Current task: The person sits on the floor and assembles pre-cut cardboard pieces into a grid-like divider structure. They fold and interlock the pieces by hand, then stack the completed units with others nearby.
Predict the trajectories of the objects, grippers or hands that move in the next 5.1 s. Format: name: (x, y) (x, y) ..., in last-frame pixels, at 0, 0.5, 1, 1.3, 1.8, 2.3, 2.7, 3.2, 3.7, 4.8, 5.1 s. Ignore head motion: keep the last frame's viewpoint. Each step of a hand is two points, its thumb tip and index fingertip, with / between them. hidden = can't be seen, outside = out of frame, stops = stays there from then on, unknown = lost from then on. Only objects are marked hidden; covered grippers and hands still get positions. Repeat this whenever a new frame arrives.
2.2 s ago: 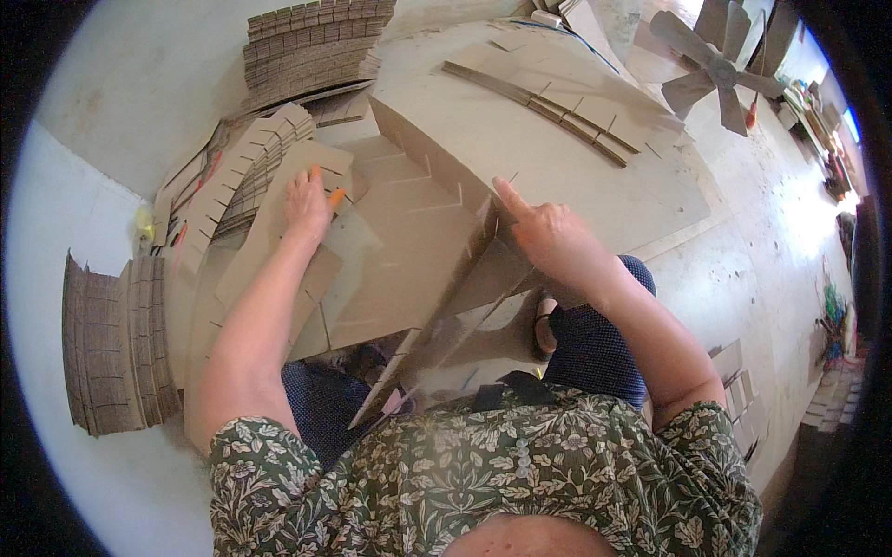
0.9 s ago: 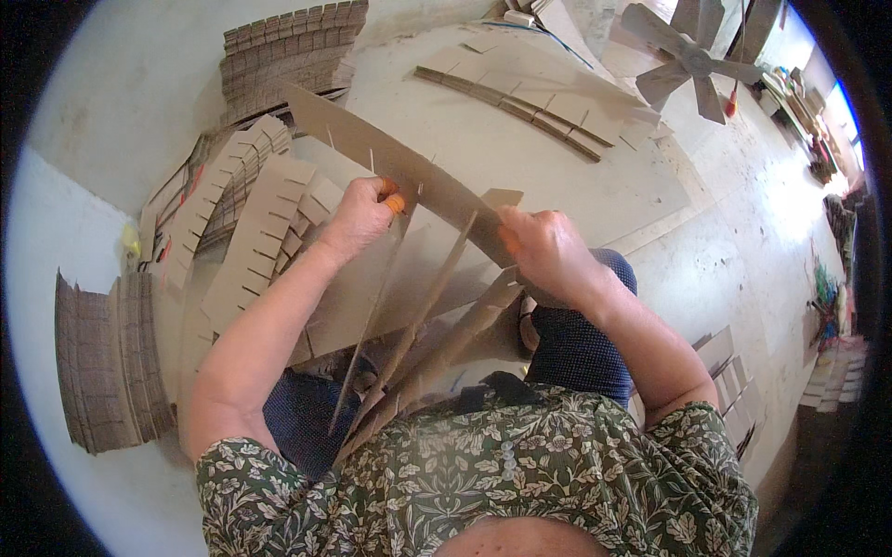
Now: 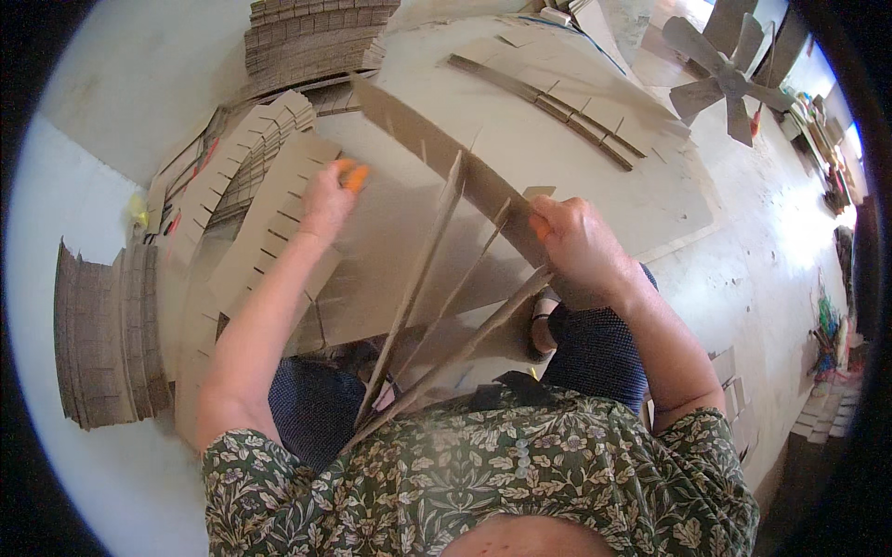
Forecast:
cardboard divider grid: (467, 251) (469, 252) (471, 249) (472, 250) (481, 234) (481, 226) (477, 222) (473, 226) (472, 226) (478, 190) (482, 208)
many-slotted cardboard strip: (422, 278) (423, 277) (412, 280) (416, 280) (450, 263) (451, 262) (450, 257) (452, 267) (454, 267) (457, 185) (445, 191)
many-slotted cardboard strip: (272, 216) (281, 249) (336, 270) (338, 263) (388, 214) (394, 217) (393, 217) (400, 234) (423, 235) (385, 156) (390, 174)
many-slotted cardboard strip: hidden hidden hidden (273, 244) (273, 244) (276, 228) (304, 217) (315, 238) (342, 217) (361, 152) (355, 154)
wide five-slot cardboard strip: (309, 285) (309, 285) (309, 285) (309, 285) (309, 285) (309, 285) (309, 285) (309, 285) (309, 285) (293, 304) (208, 317)
left hand: (365, 173)/(349, 164) (303, 168)/(298, 171) (387, 156)/(386, 165) (386, 148)/(386, 152) (341, 151)/(333, 138) (337, 215)/(337, 199) (315, 152)/(313, 152) (343, 115)/(347, 123) (377, 124)/(387, 131) (282, 345)/(277, 328) (213, 369)/(210, 347)
right hand: (541, 223)/(540, 216) (539, 228)/(542, 225) (546, 238)/(550, 230) (551, 243)/(553, 237) (569, 211)/(568, 207) (558, 170)/(554, 141) (523, 166)/(506, 127) (540, 184)/(528, 162) (543, 179)/(530, 153) (538, 128)/(525, 105) (475, 142)/(466, 161)

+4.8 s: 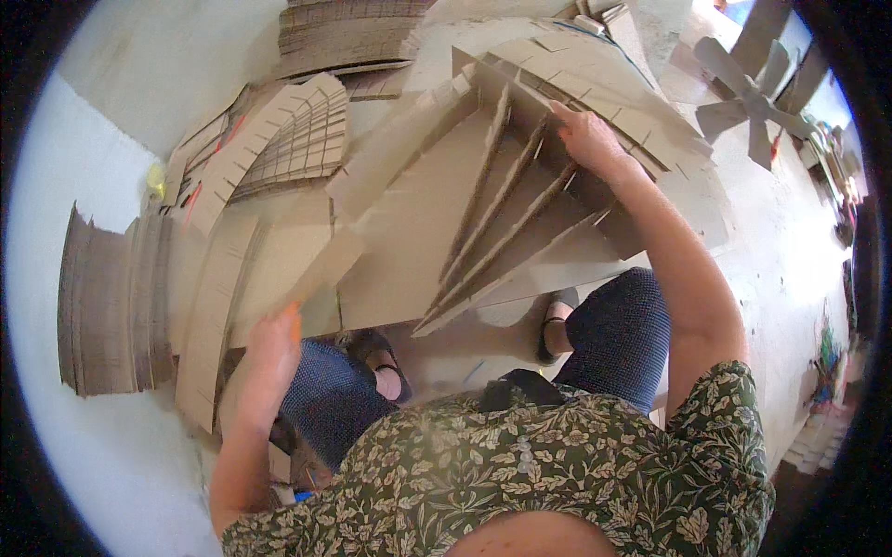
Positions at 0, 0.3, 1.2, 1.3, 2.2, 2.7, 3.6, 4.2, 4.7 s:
cardboard divider grid: (502, 188) (510, 204) (510, 204) (510, 204) (510, 204) (510, 204) (481, 223) (469, 225) (480, 241)
many-slotted cardboard strip: (411, 146) (418, 163) (418, 163) (418, 163) (418, 163) (418, 163) hidden hidden hidden
wide five-slot cardboard strip: (307, 285) (227, 296) (592, 125) (585, 124) (563, 151) (563, 167) (579, 181) (566, 179) (575, 167)
left hand: (293, 325)/(289, 308) (224, 343)/(223, 321) (387, 190)/(378, 173) (393, 199)/(388, 174) (370, 221)/(364, 215) (331, 216)/(328, 209) (565, 253)/(560, 236) (565, 247)/(561, 237) (470, 185)/(455, 170)
right hand: (566, 132)/(555, 109) (513, 139)/(499, 157) (669, 222)/(665, 214) (664, 222)/(659, 219) (664, 227)/(662, 225) (663, 234)/(661, 233) (631, 239)/(632, 231) (616, 243)/(616, 237) (602, 215)/(616, 150)

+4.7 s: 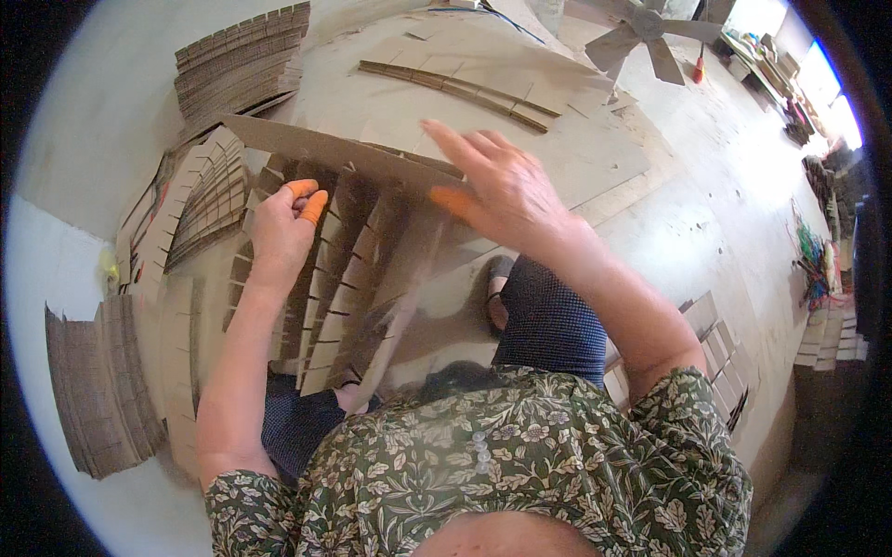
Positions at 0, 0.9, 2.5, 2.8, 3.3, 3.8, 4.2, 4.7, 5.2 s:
cardboard divider grid: (355, 244) (360, 233) (366, 177) (336, 184) (305, 202) stops
wide five-slot cardboard strip: (362, 156) (368, 160) (390, 110) (374, 116) (360, 128) hidden hidden hidden hidden
wide five-slot cardboard strip: (178, 355) (178, 355) (185, 360) (195, 350) (223, 279) (309, 81) (338, 137) (334, 164) (436, 107)
wide five-slot cardboard strip: hidden hidden hidden hidden hidden hidden hidden (358, 301) (212, 302)
left hand: (329, 196)/(318, 186) (333, 186)/(323, 182) (204, 327)/(185, 325) (212, 315)/(203, 319) (235, 316)/(218, 310) (258, 246)/(251, 228) (278, 253)/(277, 245) (265, 241)/(277, 244) (193, 320)/(200, 326)
right hand: (443, 186)/(432, 119) (456, 183)/(412, 152) (469, 125)/(436, 105) (431, 139)/(415, 115) (333, 176)/(324, 230) (542, 117)/(528, 103) (533, 162)/(514, 157) (533, 183)/(518, 178) (560, 152)/(557, 141)

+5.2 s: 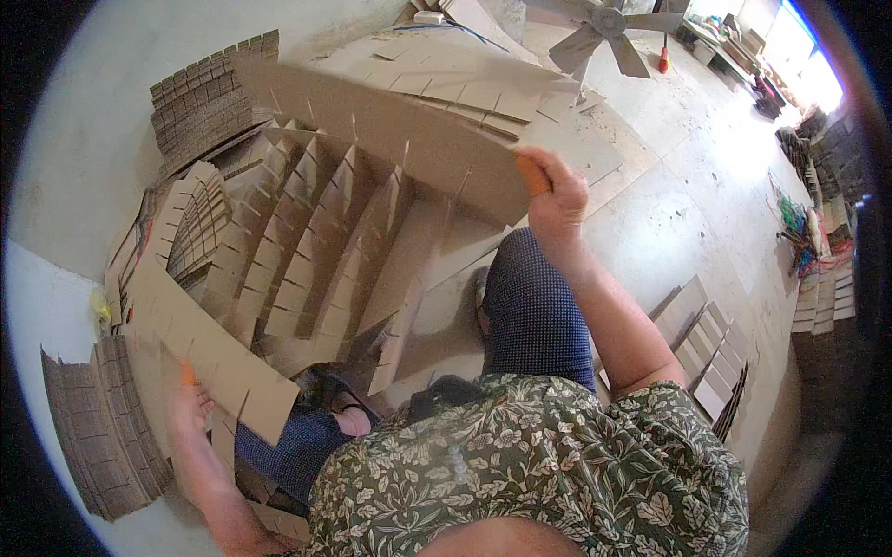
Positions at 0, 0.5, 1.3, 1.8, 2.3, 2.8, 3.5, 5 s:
cardboard divider grid: (348, 230) (348, 230) (344, 220) (316, 238) (316, 238) (316, 238) (330, 212) (356, 210)
wide five-slot cardboard strip: (397, 132) (362, 140) (366, 173) (341, 177) hidden hidden hidden hidden
wide five-slot cardboard strip: (202, 341) (210, 353) (205, 351) (214, 339) (363, 101) (350, 173) (338, 178) hidden
wide five-slot cardboard strip: hidden hidden hidden hidden hidden (229, 385) (231, 395) (368, 159)
left hand: (185, 360)/(193, 365) (189, 309)/(181, 299) (192, 331)/(167, 327) (166, 348)/(169, 337) (199, 294)/(200, 274) (246, 363)/(242, 349) (252, 361)/(238, 350) (307, 361)/(299, 346)
right hand: (523, 160)/(520, 150) (503, 168)/(498, 155) (480, 198)/(460, 181) (392, 292)/(381, 227) (496, 166)/(485, 135) (466, 198)/(452, 179) (470, 209)/(432, 179) (509, 211)/(505, 196)

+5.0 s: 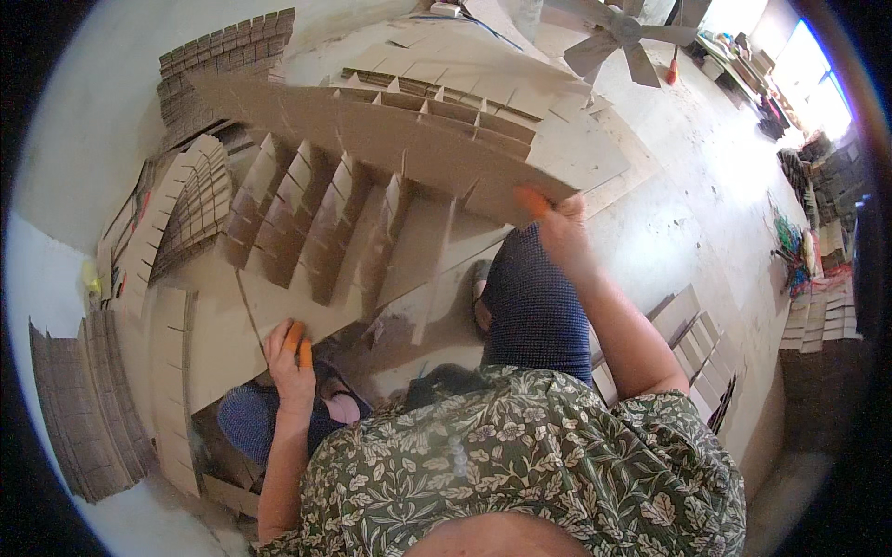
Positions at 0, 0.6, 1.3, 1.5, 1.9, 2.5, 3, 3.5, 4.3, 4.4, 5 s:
cardboard divider grid: (369, 195) (369, 195) (369, 195) (369, 195) (365, 185) (368, 178) (371, 175) (349, 166) (350, 196) stops
wide five-slot cardboard strip: (383, 139) (377, 147) (361, 157) (355, 156) (350, 162) (356, 166) (362, 175) (328, 166) (307, 179) (307, 179) hidden
wide five-slot cardboard strip: (170, 383) (170, 383) (170, 383) (170, 383) (170, 383) (170, 383) (170, 383) (165, 385) (168, 379) (177, 366) (168, 329)
left hand: (303, 343)/(296, 327) (302, 343)/(296, 327) (304, 342)/(299, 327) (305, 343)/(300, 327) (305, 341)/(299, 324) (305, 342)/(298, 325) (253, 324)/(247, 310) (190, 345)/(166, 338) (204, 340)/(198, 332) (213, 345)/(204, 335) (295, 385)/(272, 369)
right hand: (520, 200)/(517, 185) (487, 197)/(483, 189) (479, 199)/(478, 185) (483, 188)/(489, 147) (493, 205)/(457, 168) (485, 201)/(450, 167) (487, 210)/(458, 181) (371, 203)/(376, 149) (326, 253)/(328, 229) (311, 262)/(317, 261) (325, 239)/(310, 245)

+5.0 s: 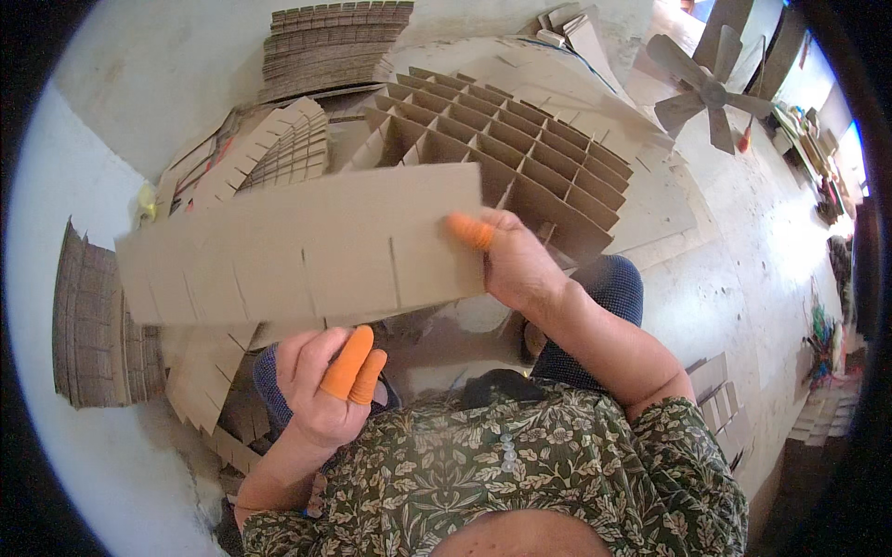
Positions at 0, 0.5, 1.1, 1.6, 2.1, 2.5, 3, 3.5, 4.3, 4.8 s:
cardboard divider grid: (481, 146) (481, 146) (481, 146) (481, 146) (481, 146) (481, 146) (490, 175) (502, 176) (518, 191) (518, 191)
wide five-slot cardboard strip: (307, 248) (343, 210) (559, 129) (576, 139) (621, 138) (636, 149) (639, 164) (628, 164) (597, 157) (550, 161)
wide five-slot cardboard strip: hidden (420, 331) (272, 277) (307, 283) (329, 295) (415, 312) stops
left hand: (380, 351)/(363, 329) (363, 282)/(360, 292) (275, 309)/(285, 308) (313, 321)/(323, 338) (316, 310)/(303, 326) (434, 235)/(435, 230) (523, 228)/(518, 229) (550, 223)/(528, 229) (487, 292)/(483, 275) (487, 298)/(484, 287)
right hand: (451, 218)/(429, 221) (495, 245)/(477, 239) (649, 226)/(645, 208) (641, 234)/(640, 219) (634, 227)/(626, 214) (635, 227)/(623, 213) (615, 233)/(613, 220) (619, 231)/(614, 218) (619, 247)/(617, 234) (585, 255)/(582, 243)

